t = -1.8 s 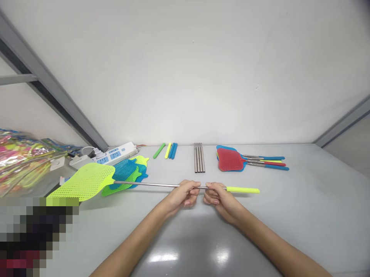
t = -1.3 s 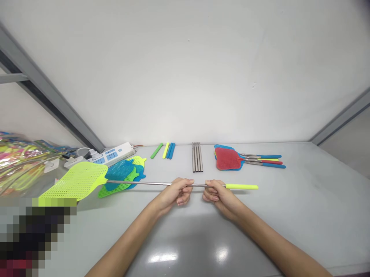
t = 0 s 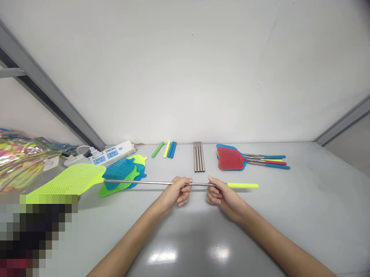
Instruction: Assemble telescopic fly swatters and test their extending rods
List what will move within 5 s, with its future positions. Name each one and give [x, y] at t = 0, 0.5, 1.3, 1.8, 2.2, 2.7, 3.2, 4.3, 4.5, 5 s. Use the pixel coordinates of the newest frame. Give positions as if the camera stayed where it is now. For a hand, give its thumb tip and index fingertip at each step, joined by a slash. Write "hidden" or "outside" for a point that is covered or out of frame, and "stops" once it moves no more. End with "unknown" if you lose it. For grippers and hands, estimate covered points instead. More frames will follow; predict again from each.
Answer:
neon yellow telescopic fly swatter: [151, 182] [151, 185] [143, 199] [148, 193] [158, 179] [157, 178] [156, 174] [155, 169] [154, 169] [153, 171]
left hand: [193, 180]/[182, 192] [194, 180]/[183, 193] [209, 189]/[204, 199] [211, 187]/[208, 196] [205, 171]/[210, 187] [196, 169]/[202, 177] [193, 165]/[195, 178] [178, 160]/[183, 173] [178, 160]/[183, 173] [176, 161]/[181, 174]
right hand: [212, 178]/[220, 192] [213, 178]/[220, 193] [208, 183]/[216, 202] [209, 183]/[214, 199] [212, 176]/[215, 194] [210, 175]/[213, 189] [210, 174]/[214, 189] [203, 172]/[208, 180] stops

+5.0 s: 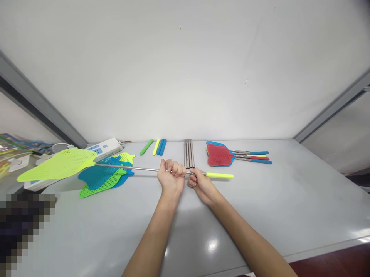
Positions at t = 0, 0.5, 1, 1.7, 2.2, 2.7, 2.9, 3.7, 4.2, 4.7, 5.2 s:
neon yellow telescopic fly swatter: [140, 168] [140, 169] [140, 169] [138, 170] [138, 173] [137, 173] [137, 173] [135, 176] [132, 175] [135, 177] [145, 180]
left hand: [164, 158]/[169, 171] [164, 159]/[167, 171] [164, 159]/[166, 171] [161, 158]/[164, 171] [162, 159]/[166, 171] [164, 159]/[170, 170] [166, 159]/[172, 171] [170, 161]/[176, 173] [168, 160]/[173, 172] [171, 161]/[174, 174] [178, 162]/[181, 177]
right hand: [191, 169]/[197, 176] [191, 170]/[197, 176] [193, 169]/[199, 175] [197, 169]/[203, 174] [199, 168]/[205, 176] [196, 167]/[198, 182] [195, 169]/[198, 183] [201, 163]/[195, 185] [198, 165]/[199, 176] [204, 162]/[201, 172] [217, 160]/[216, 167]

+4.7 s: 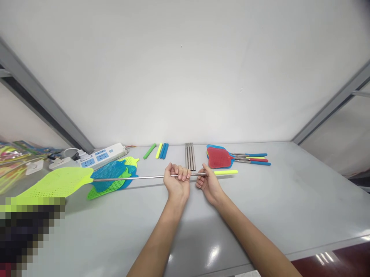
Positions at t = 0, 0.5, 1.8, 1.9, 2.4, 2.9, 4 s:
neon yellow telescopic fly swatter: [141, 178] [150, 181] [155, 182] [155, 182] [153, 184] [145, 186] [132, 179]
right hand: [204, 164]/[202, 174] [217, 162]/[216, 168] [231, 160]/[231, 168] [231, 160]/[231, 167] [228, 161]/[228, 167] [219, 158]/[213, 162] [201, 166]/[201, 178]

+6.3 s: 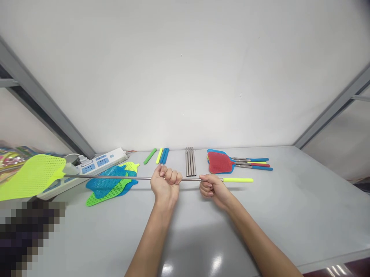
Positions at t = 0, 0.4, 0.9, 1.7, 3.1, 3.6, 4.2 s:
left hand: [163, 164]/[163, 176] [159, 163]/[160, 176] [163, 163]/[161, 175] [171, 161]/[171, 173] [173, 162]/[176, 171] stops
right hand: [201, 176]/[213, 185] [203, 177]/[214, 185] [203, 175]/[213, 186] [208, 173]/[216, 185] stops

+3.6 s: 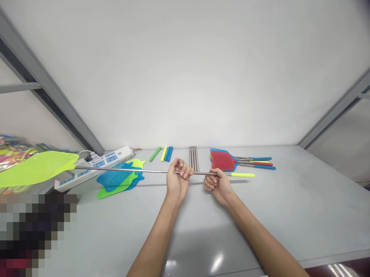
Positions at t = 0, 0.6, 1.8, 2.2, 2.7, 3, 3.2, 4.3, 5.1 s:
neon yellow telescopic fly swatter: [138, 171] [138, 171] [140, 172] [140, 172] [142, 173] [143, 173] [143, 173] [150, 181] [148, 179]
left hand: [179, 159]/[181, 167] [179, 159]/[181, 168] [180, 159]/[182, 168] [181, 160]/[182, 168] [180, 160]/[180, 168] [180, 161]/[183, 166] [183, 162]/[186, 166] [206, 171]/[211, 182] [206, 173]/[210, 183]

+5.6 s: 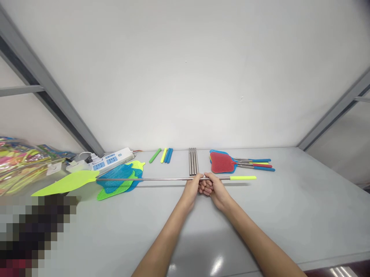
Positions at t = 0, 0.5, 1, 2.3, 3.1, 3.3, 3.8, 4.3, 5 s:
neon yellow telescopic fly swatter: [149, 179] [149, 180] [148, 178] [151, 189] [155, 185] [155, 187] [157, 189] [155, 187] [152, 183]
left hand: [204, 176]/[208, 185] [204, 176]/[207, 185] [204, 173]/[207, 183] [205, 174]/[199, 183] [205, 174]/[198, 182] [207, 174]/[200, 182] [210, 174]/[205, 184] [207, 173]/[201, 186] [206, 172]/[200, 183]
right hand: [206, 173]/[212, 186] [206, 173]/[211, 186] [206, 172]/[212, 185] [216, 174]/[222, 177] [220, 169]/[226, 176] [222, 167]/[228, 175] [227, 169]/[233, 173] [235, 160]/[231, 168] [262, 166]/[255, 163]

